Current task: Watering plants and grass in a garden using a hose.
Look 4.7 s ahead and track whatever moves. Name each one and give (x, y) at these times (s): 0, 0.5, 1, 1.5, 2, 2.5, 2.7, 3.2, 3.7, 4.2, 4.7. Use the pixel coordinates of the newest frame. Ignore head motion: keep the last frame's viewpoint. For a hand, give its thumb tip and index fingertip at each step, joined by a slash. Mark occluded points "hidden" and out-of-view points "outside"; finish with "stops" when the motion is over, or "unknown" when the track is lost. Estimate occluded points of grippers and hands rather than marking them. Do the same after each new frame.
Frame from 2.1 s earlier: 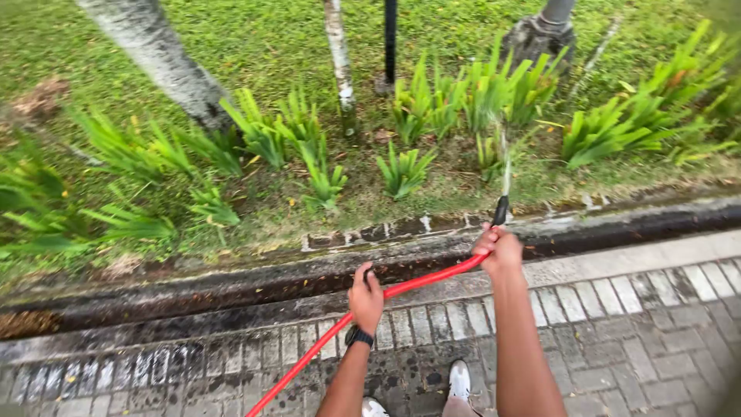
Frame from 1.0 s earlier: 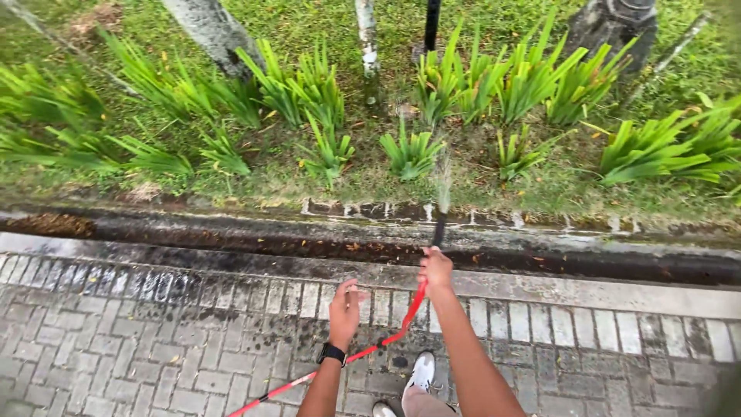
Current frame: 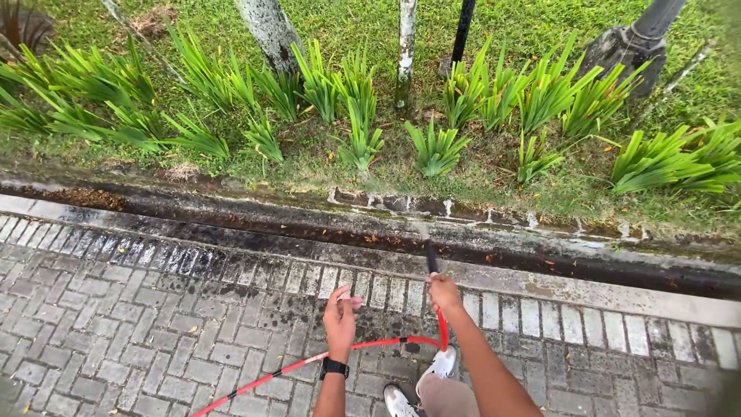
red garden hose with black nozzle: (394, 341) (398, 351) (438, 341) (445, 339) (416, 334) (381, 337) (381, 337) (424, 324) (478, 323) (566, 317) (597, 249)
left hand: (347, 297)/(348, 286) (347, 296)/(347, 285) (408, 282)/(405, 271) (431, 287)/(425, 276) (381, 278)/(375, 268) (331, 286)/(326, 273) (334, 279)/(329, 268) (382, 259)/(379, 249) (453, 253)/(448, 242) (557, 278)/(549, 266) (557, 240)/(554, 240)
right hand: (431, 280)/(427, 281) (457, 273)/(448, 281) (492, 265)/(486, 273) (476, 258)/(469, 267) (439, 241)/(432, 249) (400, 231)/(393, 237) (399, 229)/(394, 237) (462, 232)/(453, 238) (535, 244)/(524, 247) (615, 245)/(603, 250) (669, 199)/(664, 200)

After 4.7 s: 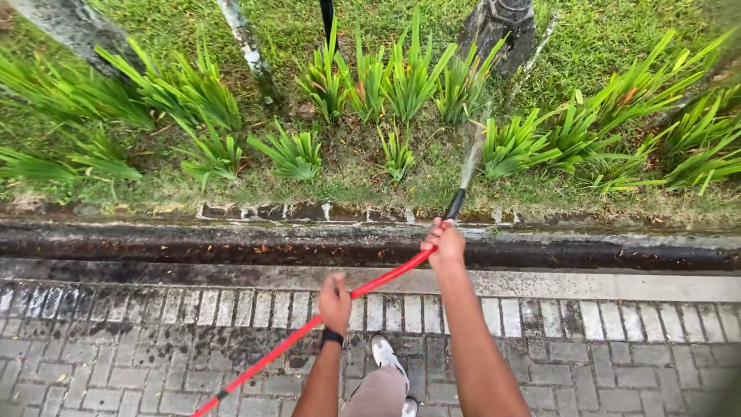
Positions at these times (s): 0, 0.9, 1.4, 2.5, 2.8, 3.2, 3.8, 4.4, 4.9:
red garden hose with black nozzle: (376, 283) (417, 231) (449, 282) (446, 358) (447, 350) (447, 324) (444, 317) (452, 311) (473, 339)
left hand: (339, 276)/(341, 273) (390, 213)/(391, 210) (440, 236)/(430, 230) (422, 333)/(412, 323) (421, 323)/(411, 312) (418, 283)/(408, 273) (433, 248)/(426, 236) (435, 265)/(429, 253) (462, 275)/(455, 265)
right hand: (447, 219)/(439, 223) (466, 180)/(461, 181) (471, 220)/(469, 226) (461, 275)/(454, 286) (474, 257)/(466, 265) (475, 234)/(468, 242) (490, 229)/(481, 235) (531, 231)/(520, 228) (565, 243)/(554, 246)

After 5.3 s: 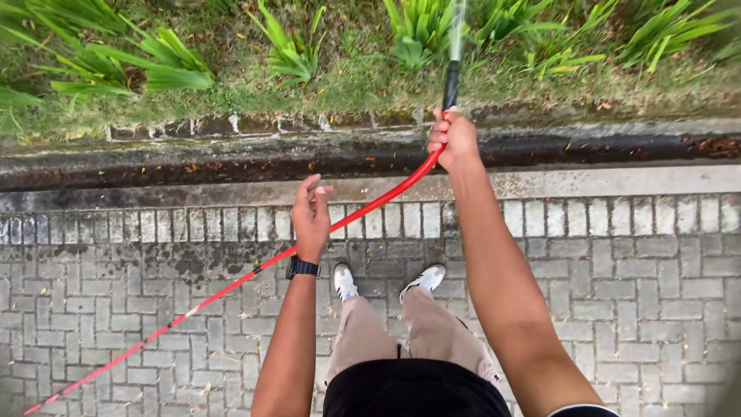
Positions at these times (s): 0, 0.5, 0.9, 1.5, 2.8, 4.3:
red garden hose with black nozzle: (353, 217) (382, 168) (406, 95) (435, 81) (358, 166) (454, 119)
left hand: (321, 189)/(317, 177) (361, 155)/(352, 143) (352, 112)/(351, 109) (381, 67)/(378, 53) (322, 162)/(330, 154) (426, 104)/(428, 103)
right hand: (449, 106)/(435, 111) (452, 78)/(444, 82) outside (560, 29)/(552, 24) (362, 77)/(354, 84) (536, 70)/(532, 68)

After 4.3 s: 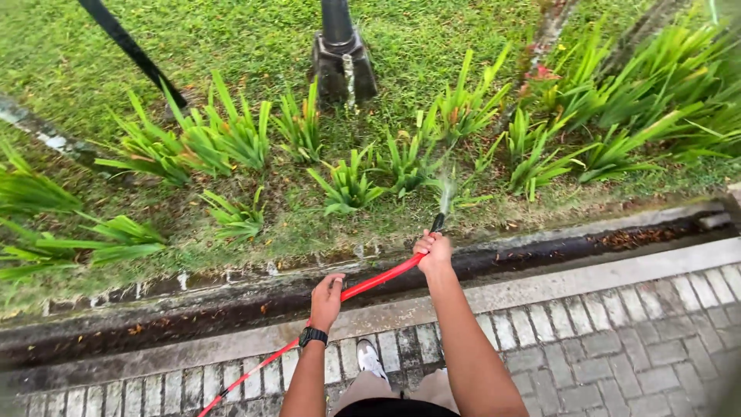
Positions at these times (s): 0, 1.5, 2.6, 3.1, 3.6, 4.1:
red garden hose with black nozzle: (368, 284) (357, 292) (352, 350) (298, 389) (285, 395) (316, 381)
left hand: (339, 278)/(342, 275) (331, 286)/(327, 274) (308, 353)/(294, 346) outside/(231, 415) outside (278, 382)/(271, 369)
right hand: (429, 233)/(425, 234) (399, 224)/(395, 226) (364, 280)/(362, 289) (323, 308)/(324, 316) (321, 321)/(322, 330) (368, 301)/(363, 313)

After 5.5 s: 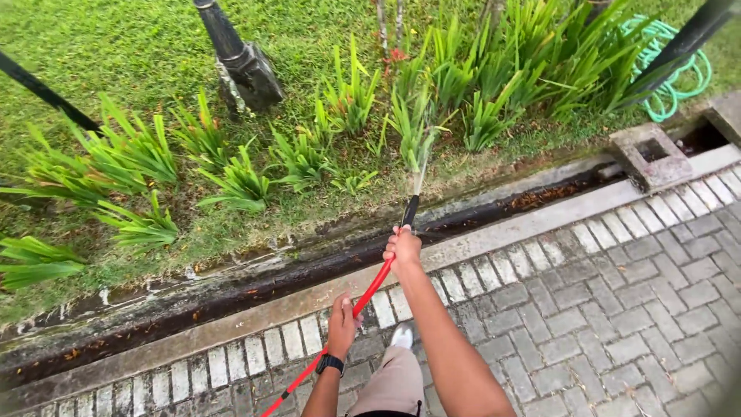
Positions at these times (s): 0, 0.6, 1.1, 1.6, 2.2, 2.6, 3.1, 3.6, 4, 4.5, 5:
red garden hose with black nozzle: (370, 291) (436, 197) (494, 180) (520, 226) (510, 266) (495, 292) (515, 295) (594, 303) (613, 303) (567, 306) (548, 310)
left hand: (347, 300)/(351, 294) (402, 186)/(399, 180) (465, 170)/(464, 162) (488, 226)/(484, 218) (476, 269)/(468, 268) (462, 279)/(450, 274) (480, 258)/(471, 251) (569, 230)/(563, 218) (586, 230)/(577, 221) (544, 255)/(528, 249) (533, 263)/(514, 258)
right hand: (405, 224)/(395, 230) (505, 162)/(502, 161) (555, 140)/(554, 137) (547, 163)/(545, 165) (515, 189)/(509, 198) (507, 215)/(506, 223) (542, 218)/(535, 229) (621, 242)/(604, 251) (622, 242)/(606, 249) (576, 234)/(564, 243) (555, 234)/(547, 247)

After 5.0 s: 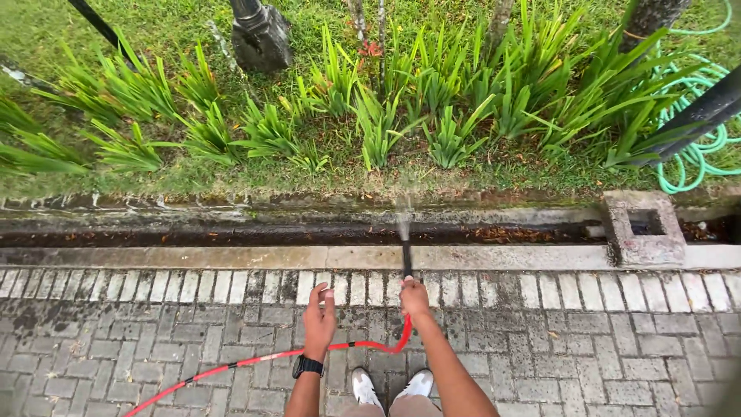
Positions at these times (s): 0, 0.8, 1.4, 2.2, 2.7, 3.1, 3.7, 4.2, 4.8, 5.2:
red garden hose with black nozzle: (365, 344) (340, 351) (299, 359) (329, 327) (355, 273) (303, 327) (277, 346) (260, 350) (277, 330) (327, 287)
left hand: (329, 294)/(324, 283) (278, 298)/(277, 289) (241, 321)/(242, 312) (247, 294)/(242, 286) (246, 280)/(241, 275) (192, 252)/(190, 245) (181, 273)/(178, 263) (186, 275)/(184, 265) (227, 278)/(229, 270) (255, 265)/(257, 259)
right hand: (409, 276)/(400, 286) (380, 282)/(376, 288) (339, 273)/(335, 282) (338, 236)/(333, 245) (338, 225)/(333, 233) (302, 227)/(300, 236) (270, 242)/(269, 251) (268, 245)/(260, 248) (330, 219)/(333, 228) (380, 178)/(391, 191)

